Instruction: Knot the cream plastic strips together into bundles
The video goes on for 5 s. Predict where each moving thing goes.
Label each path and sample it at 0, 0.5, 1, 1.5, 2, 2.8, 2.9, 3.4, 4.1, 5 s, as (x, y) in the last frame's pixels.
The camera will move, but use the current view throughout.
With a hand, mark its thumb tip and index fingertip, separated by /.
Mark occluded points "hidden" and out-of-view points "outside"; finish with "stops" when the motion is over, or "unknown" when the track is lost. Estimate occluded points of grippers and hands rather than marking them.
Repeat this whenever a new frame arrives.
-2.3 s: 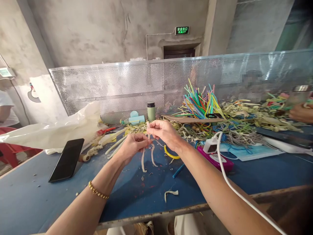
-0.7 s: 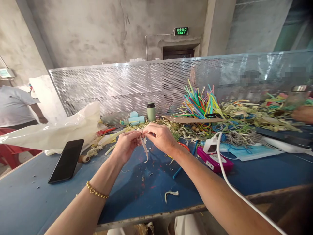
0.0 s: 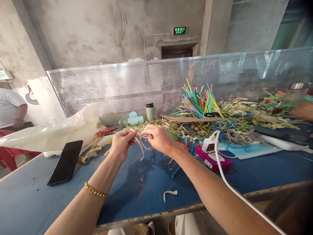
cream plastic strips: (138, 138) (138, 137) (140, 138) (143, 140) (146, 142) (145, 141) (146, 141) (142, 138) (142, 138) (139, 136)
left hand: (140, 131)/(138, 135) (138, 130)/(136, 134) (141, 133)/(138, 137) (145, 136)/(142, 140) (147, 140)/(144, 141) (147, 137)/(143, 142) (148, 137)/(143, 142) (142, 135)/(140, 139) (144, 137)/(141, 141) (138, 133)/(137, 137)
right hand: (149, 135)/(140, 137) (138, 142)/(139, 144) (144, 136)/(143, 138) (144, 135)/(145, 138) (146, 135)/(147, 138) (145, 134)/(147, 138) (145, 134)/(147, 138) (145, 130)/(152, 141) (145, 135)/(146, 139) (154, 133)/(153, 136)

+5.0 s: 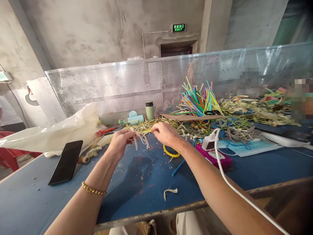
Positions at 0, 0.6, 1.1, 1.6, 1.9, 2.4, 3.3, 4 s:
cream plastic strips: (138, 135) (137, 137) (138, 139) (140, 138) (140, 139) (139, 138) (143, 140) (143, 140)
left hand: (138, 132)/(136, 136) (138, 134)/(137, 138) (138, 135)/(135, 139) (139, 134)/(137, 138) (138, 134)/(136, 137) (139, 134)/(135, 138) (145, 142)/(143, 145) (146, 141)/(145, 144)
right hand: (154, 132)/(152, 135) (144, 136)/(144, 140) (145, 138)/(141, 137) (146, 136)/(144, 139) (148, 137)/(143, 135) (143, 136)/(144, 140) (149, 136)/(147, 137) (143, 133)/(144, 134)

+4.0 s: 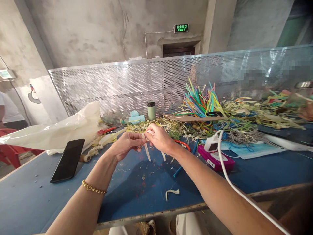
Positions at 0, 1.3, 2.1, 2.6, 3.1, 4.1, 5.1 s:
cream plastic strips: (145, 140) (146, 139) (144, 140) (144, 142) (144, 139) (140, 132) (144, 133)
left hand: (149, 141)/(147, 145) (149, 141)/(146, 145) (141, 139)/(138, 141) (145, 142)/(141, 147) (142, 137)/(139, 141) (136, 132)/(133, 135) (143, 136)/(140, 140)
right hand: (145, 133)/(147, 135) (145, 133)/(147, 134) (158, 126)/(158, 129) (148, 138)/(144, 138) (148, 129)/(148, 132) (155, 123)/(154, 124) (147, 123)/(147, 124)

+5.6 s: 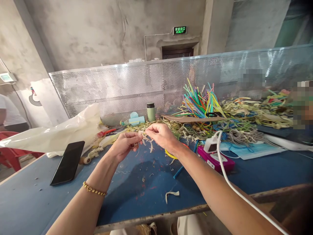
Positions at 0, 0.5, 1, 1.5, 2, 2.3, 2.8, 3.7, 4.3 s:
cream plastic strips: (144, 136) (145, 137) (145, 138) (145, 141) (147, 146) (147, 143) (151, 144) (149, 142) (148, 142)
left hand: (145, 137)/(142, 142) (145, 137)/(142, 142) (146, 138)/(143, 144) (147, 140)/(144, 145) (145, 144)/(144, 151) (148, 146)/(144, 153) (153, 151)/(150, 158) (151, 143)/(148, 148) (148, 145)/(147, 148)
right hand: (146, 131)/(147, 136) (146, 133)/(147, 136) (146, 133)/(148, 137) (146, 132)/(145, 135) (145, 139)/(143, 141) (143, 135)/(142, 136) (147, 123)/(148, 124) (146, 135)/(149, 140) (148, 140)/(149, 141)

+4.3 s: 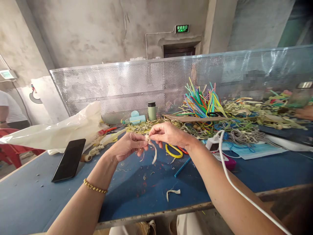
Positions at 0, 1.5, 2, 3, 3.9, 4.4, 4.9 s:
left hand: (150, 143)/(148, 147) (152, 141)/(152, 145) (152, 138)/(152, 144) (146, 130)/(145, 134) (152, 139)/(151, 143) (154, 142)/(152, 146) (150, 135)/(150, 139)
right hand: (150, 138)/(151, 140) (147, 135)/(151, 139) (146, 133)/(148, 136) (145, 136)/(152, 142) (148, 129)/(152, 135) (145, 136)/(147, 138) (150, 126)/(152, 132)

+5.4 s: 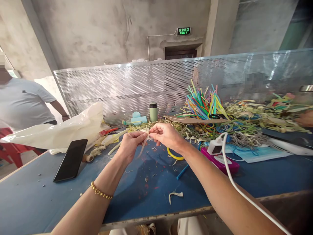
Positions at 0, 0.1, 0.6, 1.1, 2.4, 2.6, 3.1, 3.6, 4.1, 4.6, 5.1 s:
left hand: (151, 134)/(150, 137) (151, 134)/(150, 138) (151, 134)/(150, 137) (151, 134)/(150, 138) (150, 132)/(148, 134) (150, 133)/(148, 135) (149, 132)/(148, 132) (149, 132)/(147, 132) (147, 131)/(146, 132) (148, 131)/(148, 132) (152, 132)/(152, 136)
right hand: (150, 135)/(151, 134) (150, 135)/(150, 135) (150, 134)/(152, 135) (150, 134)/(153, 135) (154, 132)/(155, 136) (155, 130)/(154, 132) (149, 135)/(152, 141) (150, 136)/(153, 141) (150, 137)/(151, 141) (150, 128)/(151, 132) (150, 132)/(150, 133)

